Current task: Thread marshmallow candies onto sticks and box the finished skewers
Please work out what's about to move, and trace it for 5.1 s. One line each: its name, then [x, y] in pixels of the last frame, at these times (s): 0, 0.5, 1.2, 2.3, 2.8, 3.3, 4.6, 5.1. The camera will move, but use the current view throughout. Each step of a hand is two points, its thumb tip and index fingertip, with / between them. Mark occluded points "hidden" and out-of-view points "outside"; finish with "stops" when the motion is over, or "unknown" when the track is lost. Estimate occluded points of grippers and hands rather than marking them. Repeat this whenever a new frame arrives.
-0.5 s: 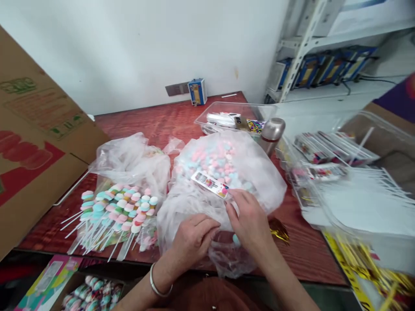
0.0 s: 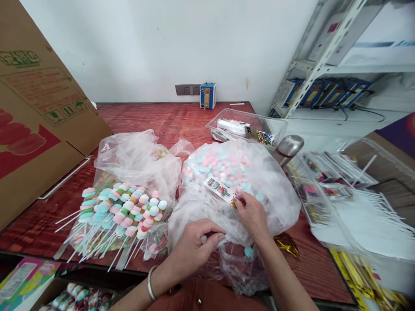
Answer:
printed clear candy wrapper: [222, 191] [222, 192] [228, 195] [102, 277] [75, 278] [131, 245] [196, 224] [204, 223]
marshmallow skewer with white ends: hidden hidden hidden [144, 222] [146, 222] [177, 257] [213, 249] [215, 236]
left hand: [220, 235]/[225, 238] [219, 199]/[216, 191] [245, 213]/[245, 215] [93, 267]/[95, 278] [65, 266]/[75, 270] [117, 236]/[119, 233] [196, 202]/[194, 207] [209, 204]/[204, 207]
right hand: [236, 199]/[236, 201] [238, 200]/[238, 202] [249, 196]/[243, 192] [138, 253]/[140, 270] [128, 252]/[133, 264] [200, 284]/[198, 291] [236, 282]/[225, 294] [239, 274]/[235, 267]

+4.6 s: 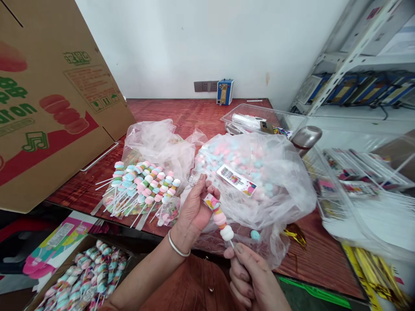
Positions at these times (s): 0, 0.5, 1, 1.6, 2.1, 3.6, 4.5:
printed clear candy wrapper: [205, 195] [212, 196] [219, 200] [224, 197] [228, 195] [237, 195] [240, 198]
marshmallow skewer with white ends: [219, 217] [222, 209] [223, 206] [225, 202] [229, 202] [236, 196] [238, 195]
left hand: [207, 175]/[205, 180] [218, 179]/[213, 183] [225, 183]/[223, 187] [224, 181]/[229, 190] [229, 180]/[233, 189] [242, 186]/[247, 195] [253, 194]/[251, 199]
right hand: [237, 243]/[226, 255] [241, 242]/[237, 236] [236, 235]/[232, 233] [238, 226]/[232, 237] [242, 225]/[233, 235] [250, 219]/[242, 230] [252, 228]/[243, 226]

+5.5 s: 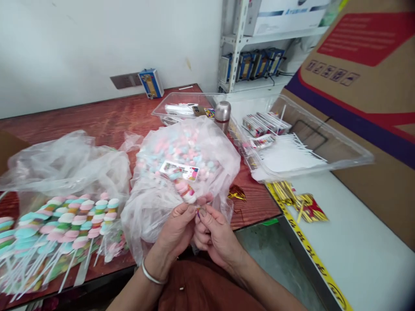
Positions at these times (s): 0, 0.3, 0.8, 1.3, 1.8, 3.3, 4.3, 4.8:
printed clear candy wrapper: [185, 190] [184, 188] [201, 189] [208, 197] [220, 201] [204, 206] [211, 199] [198, 183]
marshmallow skewer with white ends: [185, 190] [184, 188] [201, 189] [208, 196] [220, 201] [204, 205] [211, 199] [198, 183]
gold twist tie: hidden hidden hidden [232, 200] [225, 212] [240, 201] [199, 211] [193, 201]
left hand: [200, 209]/[203, 212] [197, 207]/[196, 207] [195, 203]/[196, 212] [190, 205]/[197, 204] [198, 208]/[203, 212] [182, 216]/[192, 216] [194, 215]/[201, 209] [195, 200]/[196, 201]
right hand: [199, 211]/[198, 220] [230, 214]/[226, 218] [248, 207]/[243, 210] [235, 200]/[230, 201] [235, 205]/[230, 209] [239, 204]/[239, 211] [201, 216]/[199, 216] [196, 203]/[198, 201]

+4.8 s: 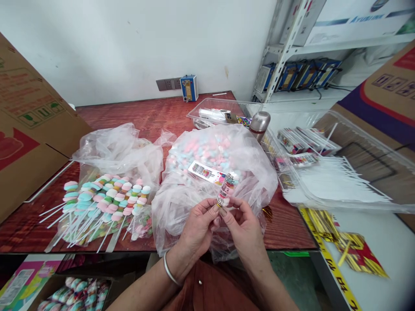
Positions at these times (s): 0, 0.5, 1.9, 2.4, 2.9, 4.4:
printed clear candy wrapper: [226, 189] [228, 190] [174, 227] hidden hidden hidden
marshmallow skewer with white ends: [226, 189] [228, 190] [174, 228] hidden hidden hidden
printed clear candy wrapper: [207, 174] [207, 174] [207, 174] [207, 174] [210, 174] [200, 189]
left hand: [222, 205]/[222, 207] [219, 209]/[224, 207] [163, 248]/[180, 242] outside unknown
right hand: [222, 209]/[224, 207] [225, 211]/[223, 216] unknown

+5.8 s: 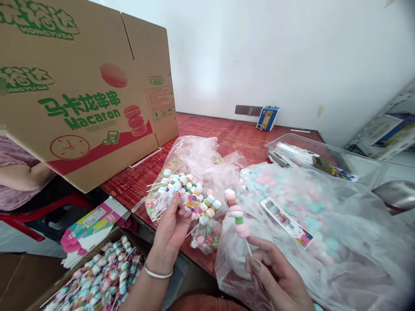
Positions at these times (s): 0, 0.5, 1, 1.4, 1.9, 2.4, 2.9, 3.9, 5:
printed clear candy wrapper: [188, 205] [238, 213] [268, 228] [267, 230] [282, 241] [290, 245] [302, 252] [299, 248] [335, 260]
pink and green marshmallow skewer: [237, 213] [258, 238] [283, 267] [277, 261] [287, 263] [289, 259] [294, 259] [285, 241] [313, 251]
left hand: [181, 192]/[177, 197] [234, 198]/[225, 203] [268, 214]/[263, 216] [265, 209]/[262, 213] [278, 215]/[277, 219] [283, 218]/[284, 225] [289, 221]/[291, 237] [308, 242]/[300, 243] [342, 296]/[340, 293]

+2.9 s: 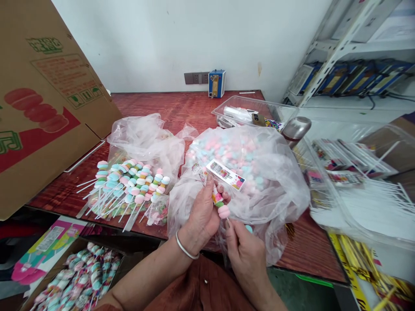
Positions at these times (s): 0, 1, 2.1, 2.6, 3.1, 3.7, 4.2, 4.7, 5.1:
printed clear candy wrapper: [216, 194] [216, 192] [232, 191] [241, 213] [260, 204] [249, 197] [263, 220] [282, 208] [275, 189]
pink and green marshmallow skewer: [219, 201] [215, 190] [232, 191] [241, 213] [260, 204] [248, 198] [263, 220] [282, 208] [275, 191]
gold twist tie: hidden hidden hidden hidden hidden [293, 225] [278, 220] [260, 214] [259, 206]
left hand: [211, 173]/[217, 186] [225, 185]/[226, 188] [244, 213]/[248, 212] [261, 241]/[258, 244] [267, 224]/[263, 226] [251, 213]/[249, 220] [250, 224]/[255, 226] [255, 213]/[264, 211] [264, 208]/[264, 209]
right hand: [229, 224]/[225, 233] [230, 220]/[225, 226] [242, 219]/[236, 219] [259, 235]/[250, 251] [294, 231]/[288, 225] [302, 234]/[296, 229] [273, 218]/[268, 228] [263, 221]/[259, 216] [263, 208]/[262, 206]

